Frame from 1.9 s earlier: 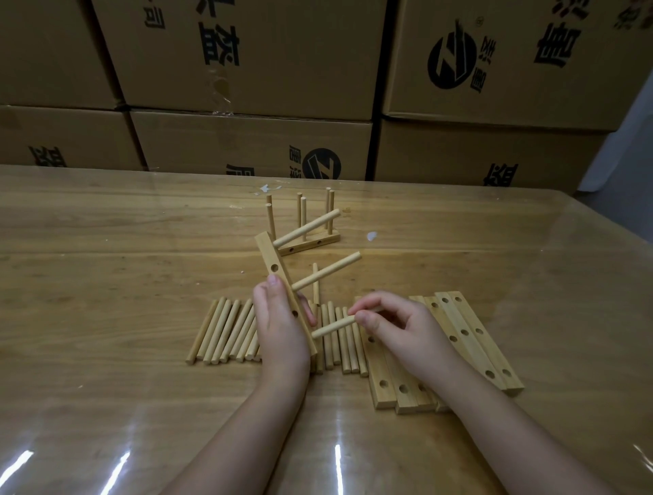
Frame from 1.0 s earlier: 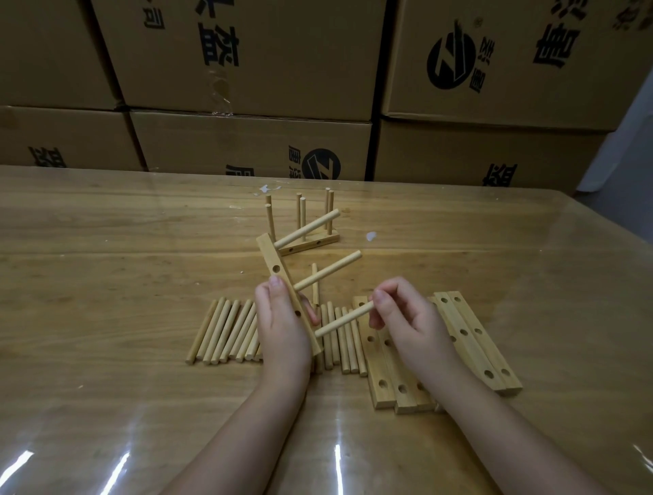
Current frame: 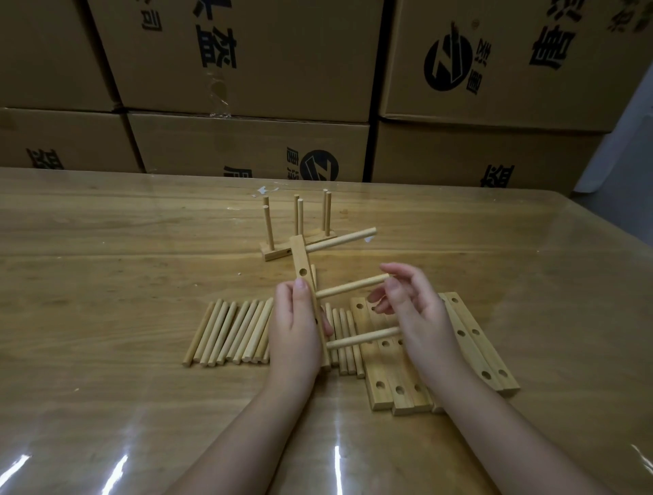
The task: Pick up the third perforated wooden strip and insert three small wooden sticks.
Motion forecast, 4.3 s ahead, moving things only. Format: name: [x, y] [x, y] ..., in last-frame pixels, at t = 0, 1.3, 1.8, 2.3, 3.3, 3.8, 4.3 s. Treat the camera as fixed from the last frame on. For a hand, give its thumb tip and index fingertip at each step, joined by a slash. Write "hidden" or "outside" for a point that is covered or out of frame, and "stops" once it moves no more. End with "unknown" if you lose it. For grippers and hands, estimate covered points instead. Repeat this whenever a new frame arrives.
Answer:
perforated wooden strip: [310, 301] [336, 308] [336, 311] [320, 302] [352, 278] [364, 283] [322, 249]
small wooden stick: [364, 337] [379, 367] [378, 370] [372, 349] [399, 233] [403, 232] [359, 208]
small wooden stick: [353, 286] [380, 308] [382, 314] [366, 291] [352, 231] [358, 240] [320, 214]
small wooden stick: [341, 240] [384, 258] [385, 265] [359, 241] [306, 230] [311, 246] [278, 219]
left hand: [296, 279]/[317, 295] [324, 287]/[342, 317] [329, 290]/[342, 329] [310, 280]/[331, 299] [308, 275]/[306, 266] [313, 293]/[308, 267] [278, 260]/[272, 246]
right hand: [390, 278]/[375, 269] [424, 267]/[415, 249] [420, 267]/[413, 260] [432, 262]/[406, 253] [400, 274]/[392, 270] [407, 273]/[410, 261] [397, 277]/[393, 263]

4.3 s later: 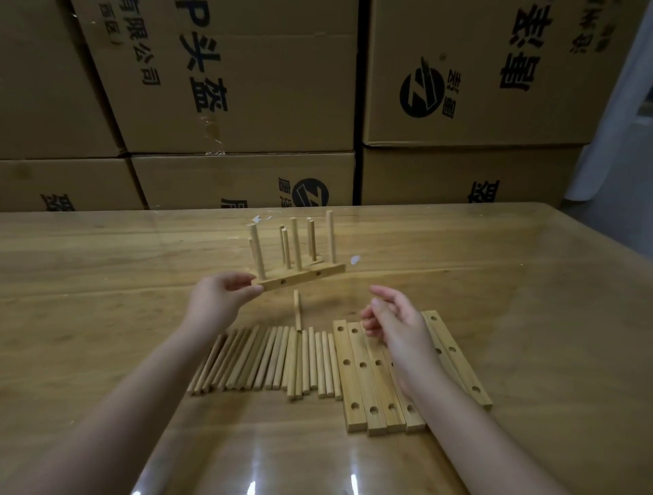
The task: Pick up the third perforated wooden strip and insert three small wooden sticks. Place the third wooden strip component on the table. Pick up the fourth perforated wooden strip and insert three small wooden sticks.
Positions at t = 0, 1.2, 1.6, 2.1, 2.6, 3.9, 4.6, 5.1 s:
perforated wooden strip: [300, 277] [291, 275] [291, 272] [292, 272] [292, 270] [286, 273] stops
small wooden stick: [332, 237] [317, 246] [319, 247] [320, 246] [321, 244] [314, 246] stops
small wooden stick: [296, 244] [288, 252] [288, 249] [288, 249] [290, 247] [282, 249] stops
left hand: [260, 289]/[256, 276] [270, 281]/[252, 292] [275, 275]/[248, 276] [281, 275]/[252, 269] [282, 272]/[255, 266] [324, 350]/[327, 346] [329, 354]/[336, 349] [326, 351]/[336, 349]
right hand: [372, 300]/[367, 287] [366, 306]/[353, 305] [367, 307]/[354, 306] [366, 307]/[353, 306] [365, 307]/[353, 307] [351, 318]/[340, 328] [392, 302]/[384, 285] [425, 326]/[446, 316]

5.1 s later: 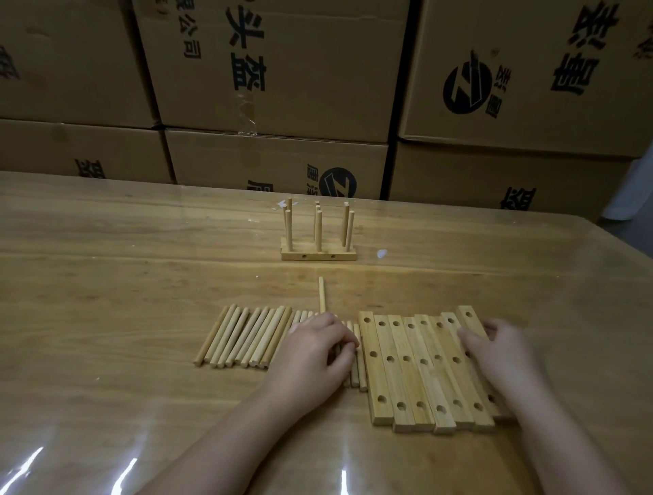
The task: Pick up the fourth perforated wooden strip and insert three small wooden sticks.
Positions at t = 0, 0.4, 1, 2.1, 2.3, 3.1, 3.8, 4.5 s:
perforated wooden strip: [484, 354] [465, 299] [345, 304] [293, 296] [296, 301] [305, 302] [316, 304] [324, 304]
small wooden stick: hidden hidden hidden [311, 367] [311, 367] [351, 298] [360, 285] [384, 293]
left hand: [354, 340]/[363, 339] [360, 340]/[365, 333] [341, 312]/[362, 318] [285, 279]/[313, 283] [287, 281]/[318, 284] [294, 285]/[317, 284] [306, 290]/[321, 278] [318, 300]/[331, 286]
right hand: [456, 327]/[477, 319] [461, 278]/[462, 265] [386, 293]/[375, 278] [341, 327]/[332, 315] [307, 360]/[307, 310] [370, 309]/[367, 298] [387, 296]/[380, 290] [383, 296]/[382, 283]

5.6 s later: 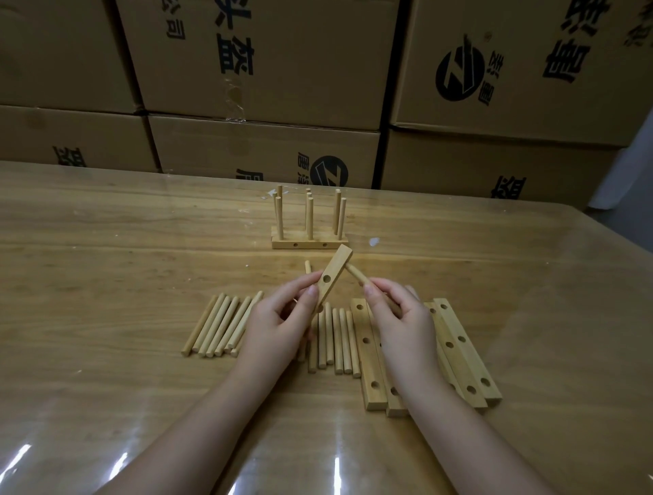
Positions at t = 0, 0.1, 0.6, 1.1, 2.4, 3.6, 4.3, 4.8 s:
perforated wooden strip: [319, 292] [320, 293] [322, 298] [312, 290] [312, 293] [311, 294] [296, 283] [288, 293]
small wooden stick: [371, 286] [373, 287] [378, 291] [375, 282] [372, 281] [370, 279] [344, 250] [309, 230]
left hand: [315, 292]/[329, 273] [317, 292]/[329, 273] [319, 297]/[332, 275] [305, 288]/[321, 272] [306, 292]/[315, 274] [305, 292]/[315, 275] [288, 279]/[300, 268] [274, 273]/[283, 261]
right hand: [366, 285]/[362, 278] [367, 284]/[366, 277] [371, 286]/[366, 281] [379, 278]/[379, 264] [395, 282]/[384, 310] [399, 277]/[383, 303] [399, 274]/[371, 291] [319, 321]/[313, 300]

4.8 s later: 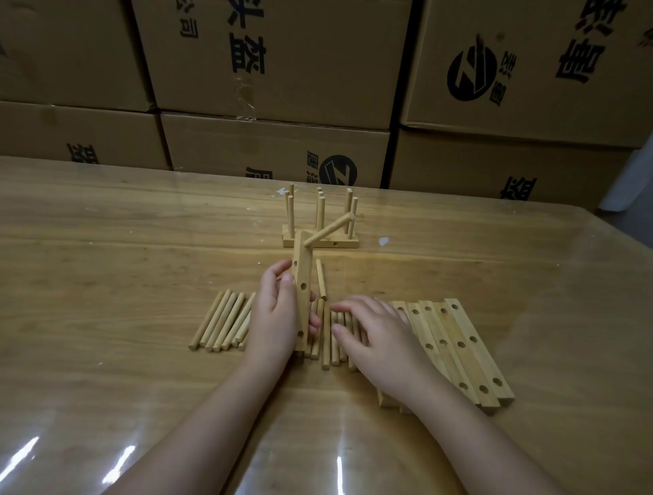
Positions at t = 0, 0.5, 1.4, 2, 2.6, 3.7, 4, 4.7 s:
perforated wooden strip: [302, 291] [303, 282] [301, 288] [301, 292] [305, 294] [314, 298] [315, 298] [320, 300]
small wooden stick: [330, 230] [344, 237] [337, 233] [345, 238] [351, 243] [371, 255] [372, 256] [379, 265]
small wooden stick: [321, 280] [308, 272] [338, 285] [346, 298] [379, 300] [363, 318] [363, 319] [370, 321]
left hand: [288, 271]/[298, 259] [292, 276]/[301, 258] [287, 272]/[299, 262] [294, 276]/[307, 266] [295, 277]/[309, 268] [312, 285]/[320, 273] [313, 284]/[321, 273] [322, 287]/[329, 276]
right hand: [333, 319]/[326, 299] [314, 287]/[310, 301] [370, 295]/[363, 292] [359, 299]/[358, 292] [375, 291]/[373, 278] [344, 312]/[346, 303] stops

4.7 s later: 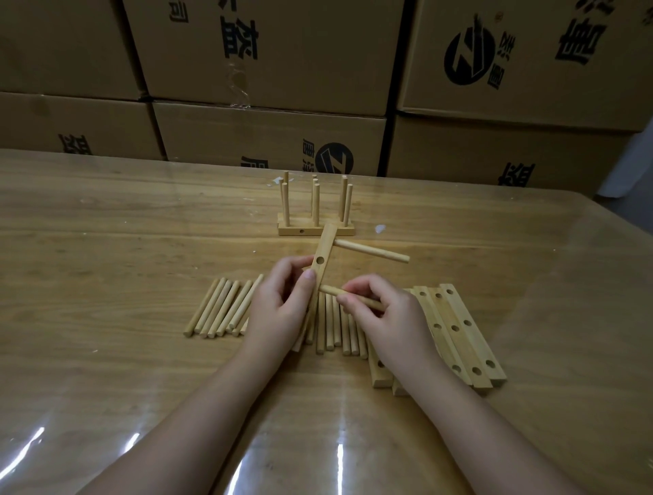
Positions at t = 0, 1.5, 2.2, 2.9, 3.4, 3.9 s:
perforated wooden strip: [313, 286] [292, 276] [295, 278] [281, 273] [272, 271] [270, 271]
small wooden stick: [372, 250] [332, 219] [333, 217] [296, 206] [291, 205] [297, 210]
small wooden stick: [355, 298] [331, 265] [332, 263] [304, 247] [302, 247] [306, 253]
small wooden stick: [320, 322] [320, 322] [321, 322] [333, 285] [324, 299] [322, 303]
left hand: [315, 272]/[323, 261] [282, 258]/[296, 249] [284, 261]/[299, 256] [263, 257]/[277, 249] [258, 254]/[268, 246] [255, 255]/[265, 245]
right hand: [339, 296]/[337, 291] [380, 264]/[360, 278] [306, 338]/[308, 297] [369, 278]/[353, 279] [340, 293]/[336, 289] [336, 299]/[328, 295]

